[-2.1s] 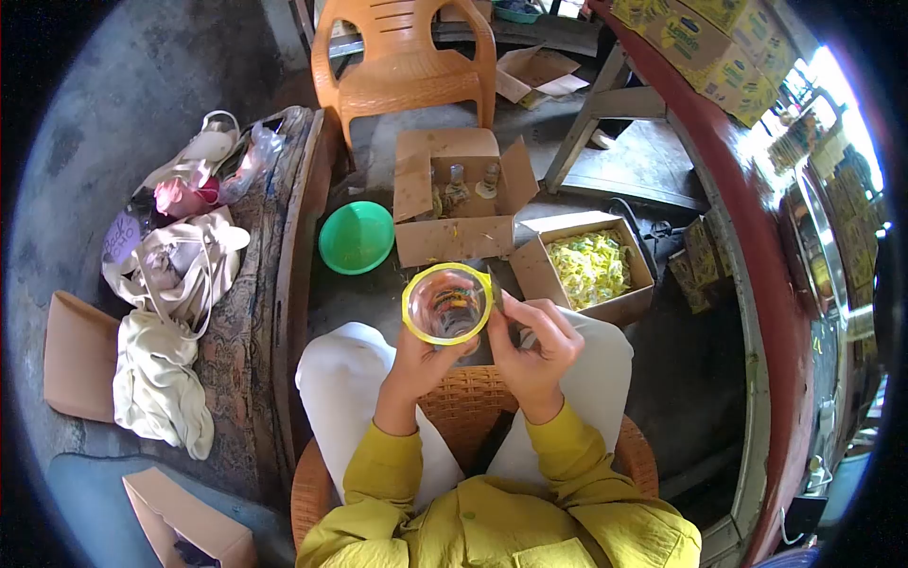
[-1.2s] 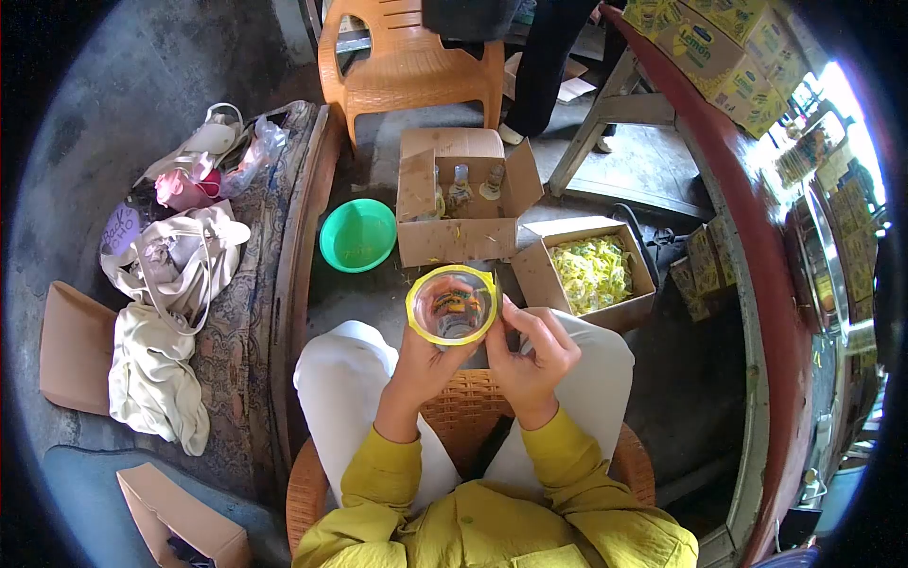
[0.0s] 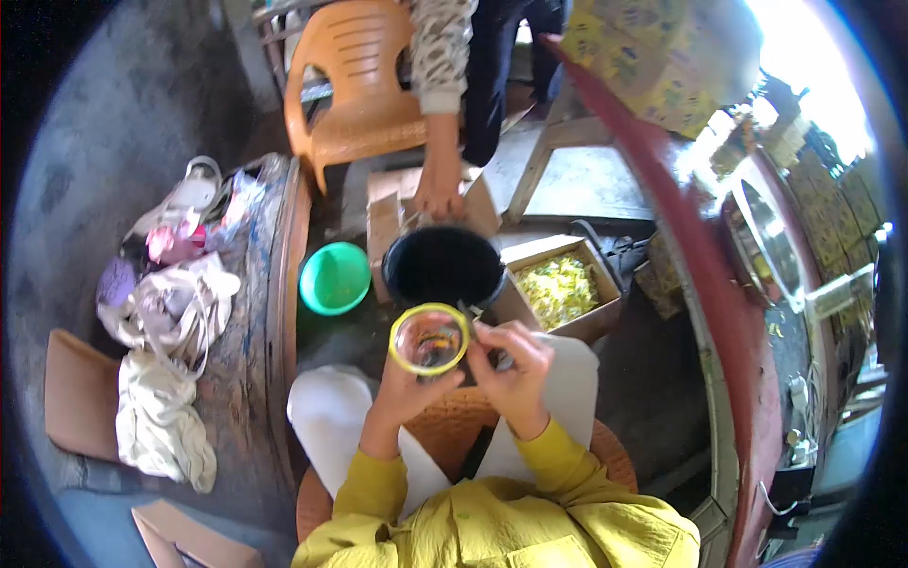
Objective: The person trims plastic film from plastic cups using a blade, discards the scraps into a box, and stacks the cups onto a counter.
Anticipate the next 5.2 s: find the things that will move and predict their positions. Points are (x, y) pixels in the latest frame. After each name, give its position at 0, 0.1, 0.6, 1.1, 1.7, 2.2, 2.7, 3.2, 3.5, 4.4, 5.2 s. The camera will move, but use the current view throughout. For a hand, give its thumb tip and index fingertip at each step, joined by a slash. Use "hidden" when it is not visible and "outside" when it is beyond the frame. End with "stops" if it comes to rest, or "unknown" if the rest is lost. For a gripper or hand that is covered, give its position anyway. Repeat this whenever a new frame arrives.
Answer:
clear plastic cup with yellow rim: (430, 341) (433, 343) (459, 323) (471, 290) (468, 294) (479, 302) (466, 296) (474, 308) (479, 308) (472, 304) (482, 315)
flat metal blade: (467, 317) (479, 327) (509, 316) (543, 286) (528, 295) (539, 279) (532, 296) (528, 289) (534, 293) (530, 297) (541, 288)
left hand: (464, 375)/(439, 320) (469, 370)/(440, 320) (491, 346)/(456, 303) (506, 319)/(463, 263) (504, 322)/(448, 273) (504, 327)/(459, 284) (500, 327)/(451, 280) (501, 341)/(457, 288) (500, 346)/(463, 284) (500, 338)/(456, 277) (503, 361)/(480, 285)
right hand: (477, 340)/(478, 328) (482, 342)/(486, 330) (508, 328)/(515, 313) (538, 308)/(551, 296) (523, 316)/(536, 304) (528, 300)/(541, 292) (525, 316)/(537, 305) (526, 311)/(536, 298) (530, 311)/(541, 297) (520, 319)/(531, 306) (532, 313)/(545, 298)

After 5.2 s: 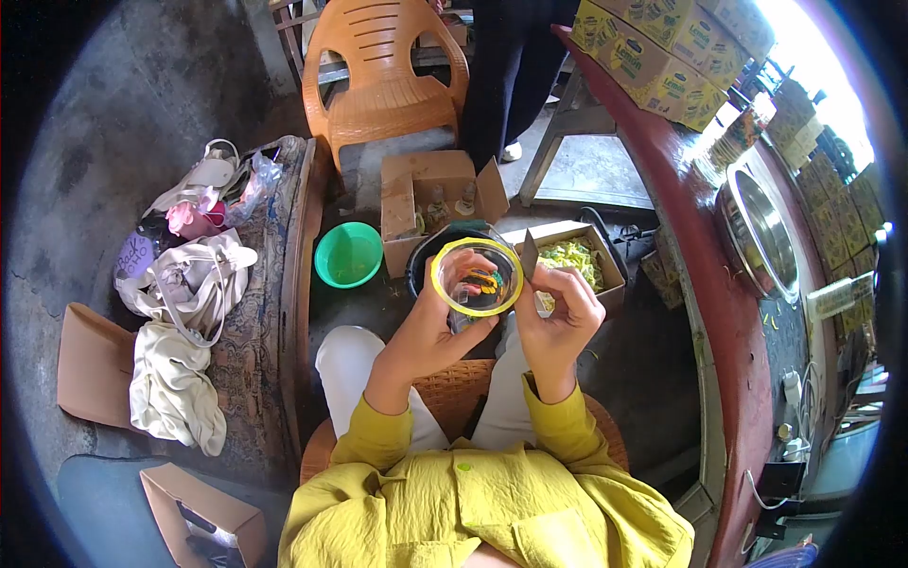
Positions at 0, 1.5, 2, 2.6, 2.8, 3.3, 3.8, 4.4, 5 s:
clear plastic cup with yellow rim: (477, 278) (472, 287) (476, 293) (476, 303) (465, 290) (468, 289) (475, 294) (473, 297) (468, 305)
flat metal blade: (529, 256) (530, 277) (531, 276) (531, 274) (538, 274) (529, 291) (531, 285) stops
left hand: (495, 321)/(476, 252) (505, 329)/(479, 256) (499, 336)/(481, 265) (497, 345)/(482, 271) (496, 337)/(462, 259) (498, 328)/(459, 252) (497, 331)/(461, 258) (491, 334)/(467, 267) (489, 343)/(469, 274)
right hand: (521, 277)/(532, 264) (523, 291)/(534, 287) (526, 289)/(537, 280) (527, 293)/(536, 284) (526, 296)/(538, 284) (522, 303)/(534, 299) (523, 296)/(534, 290) stops

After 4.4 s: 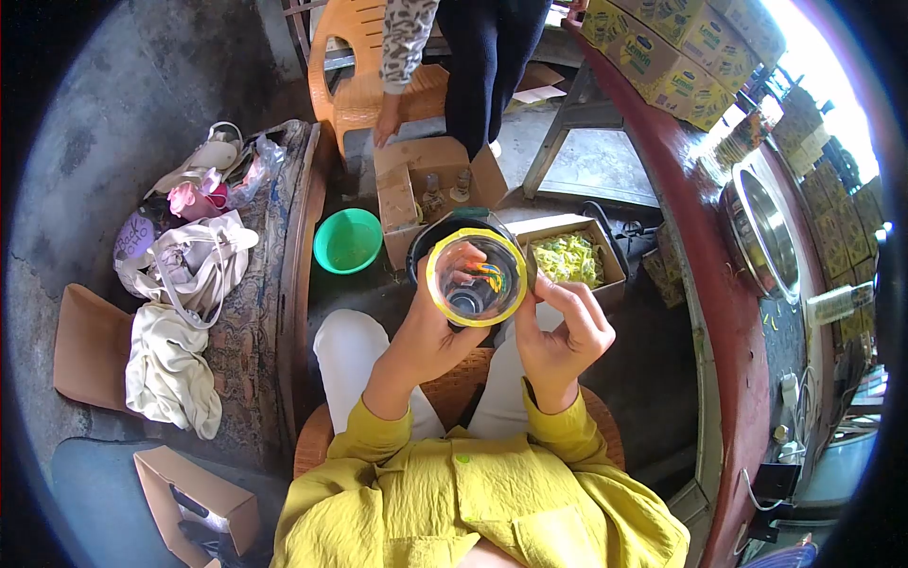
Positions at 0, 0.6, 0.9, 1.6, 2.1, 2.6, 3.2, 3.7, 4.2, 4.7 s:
clear plastic cup with yellow rim: (477, 278) (472, 286) (475, 296) (473, 285) (458, 272) (468, 263) (476, 268) (487, 263) (495, 271) (486, 274)
flat metal blade: (532, 268) (531, 264) (529, 263) (534, 268) (532, 271) (567, 278) (537, 271) (543, 247) (545, 245) (534, 249)
left hand: (494, 317)/(471, 248) (491, 326)/(474, 255) (488, 337)/(483, 267) (501, 324)/(463, 253) (493, 311)/(453, 238) (499, 299)/(453, 234) (507, 306)/(461, 239) (506, 297)/(476, 234) (506, 316)/(492, 242) (507, 315)/(490, 244)
right hand: (526, 282)/(536, 273) (526, 286)/(536, 274) (531, 287)/(539, 272) (528, 291)/(540, 274) (523, 290)/(539, 277) (551, 291)/(573, 285) (528, 291)/(542, 279) (536, 264)/(548, 255) (540, 267)/(551, 253) (536, 265)/(542, 257)

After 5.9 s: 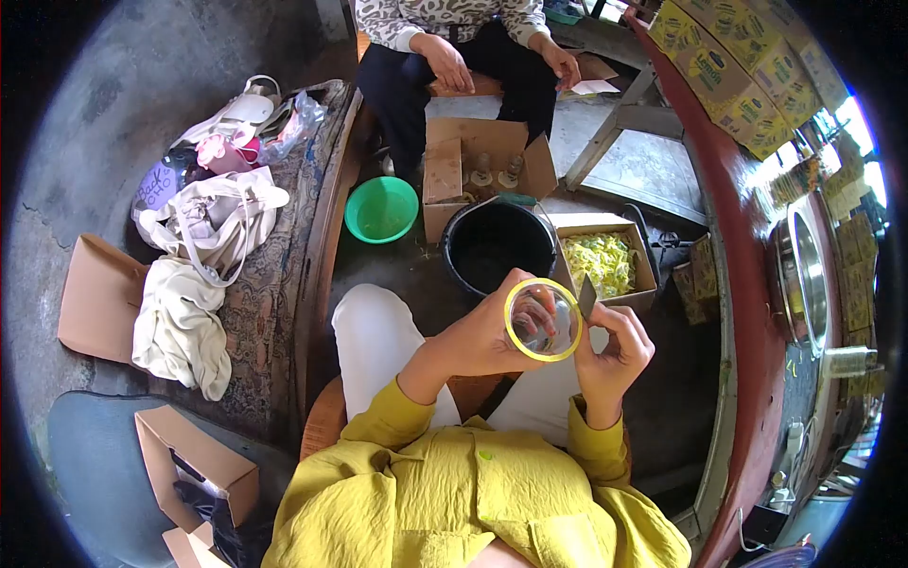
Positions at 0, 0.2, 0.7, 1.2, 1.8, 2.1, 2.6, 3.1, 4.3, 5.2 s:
clear plastic cup with yellow rim: (542, 319) (545, 328) (548, 332) (526, 318) (508, 277) (510, 281) (517, 297) (526, 311) stops
flat metal blade: (587, 298) (590, 308) (591, 325) (566, 310) (561, 265) (562, 272) (568, 281) (575, 287) (583, 297) (580, 299)
left hand: (549, 368)/(547, 299) (553, 370)/(553, 306) (552, 366)/(548, 301) (542, 352)/(524, 292) (537, 310)/(505, 245) (537, 318)/(510, 248) (532, 343)/(532, 270) (532, 358)/(546, 288) (549, 356)/(543, 279) (540, 360)/(543, 286)
right hand: (579, 317)/(590, 306) (580, 325)/(591, 318) (577, 340)/(590, 332) (555, 324)/(566, 314) (550, 284)/(565, 273) (554, 284)/(564, 275) (564, 292)/(573, 285) (570, 299)/(580, 292) (575, 305)/(589, 305) (576, 307)/(586, 308)

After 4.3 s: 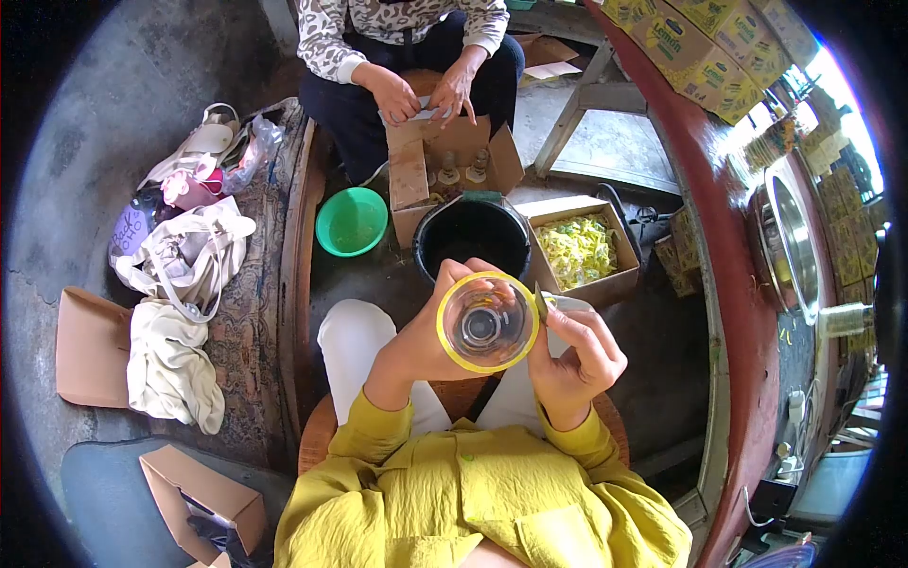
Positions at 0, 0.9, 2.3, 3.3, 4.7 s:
clear plastic cup with yellow rim: (487, 322) (483, 322) (485, 302) (482, 322) (484, 322)
left hand: (514, 365)/(496, 289) (506, 370)/(497, 296) (512, 347)/(494, 267) (495, 371)/(507, 300) (505, 375)/(507, 291)

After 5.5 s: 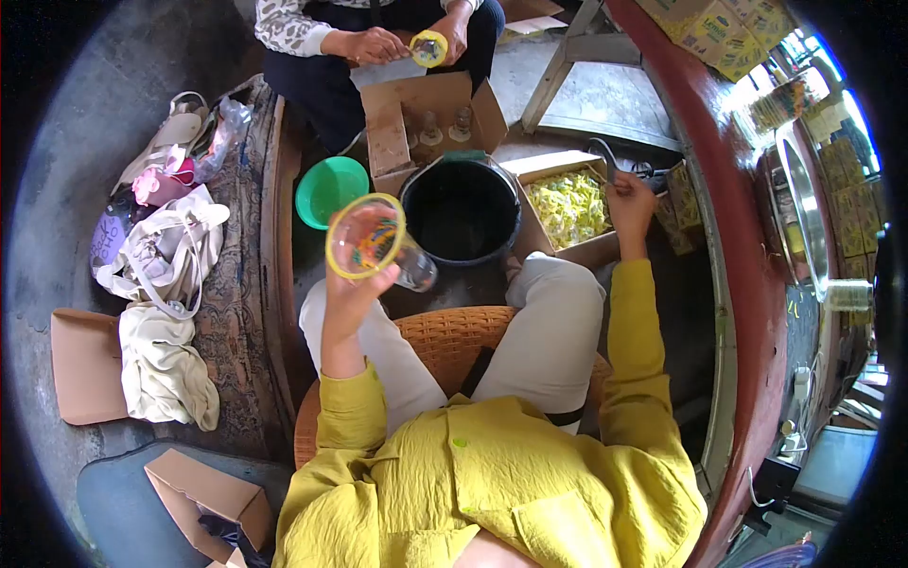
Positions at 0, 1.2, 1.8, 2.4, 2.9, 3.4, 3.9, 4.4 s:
clear plastic cup with yellow rim: (376, 244) (418, 188) (449, 213) (461, 205) (427, 155) hidden hidden (798, 70)
flat metal blade: (610, 168) (582, 193) (566, 211) (547, 222) stops
left hand: (393, 268)/(371, 208) (445, 212)/(416, 165) (429, 198)/(450, 200) (467, 214)/(467, 217) (420, 177)/(425, 169) unknown
right hand: (607, 184)/(612, 172) (586, 192)/(586, 179) (560, 217)/(567, 211) (553, 218)/(560, 207) (559, 221)/(565, 208) (557, 221)/(567, 211) (554, 225)/(560, 210) (555, 224)/(559, 207)

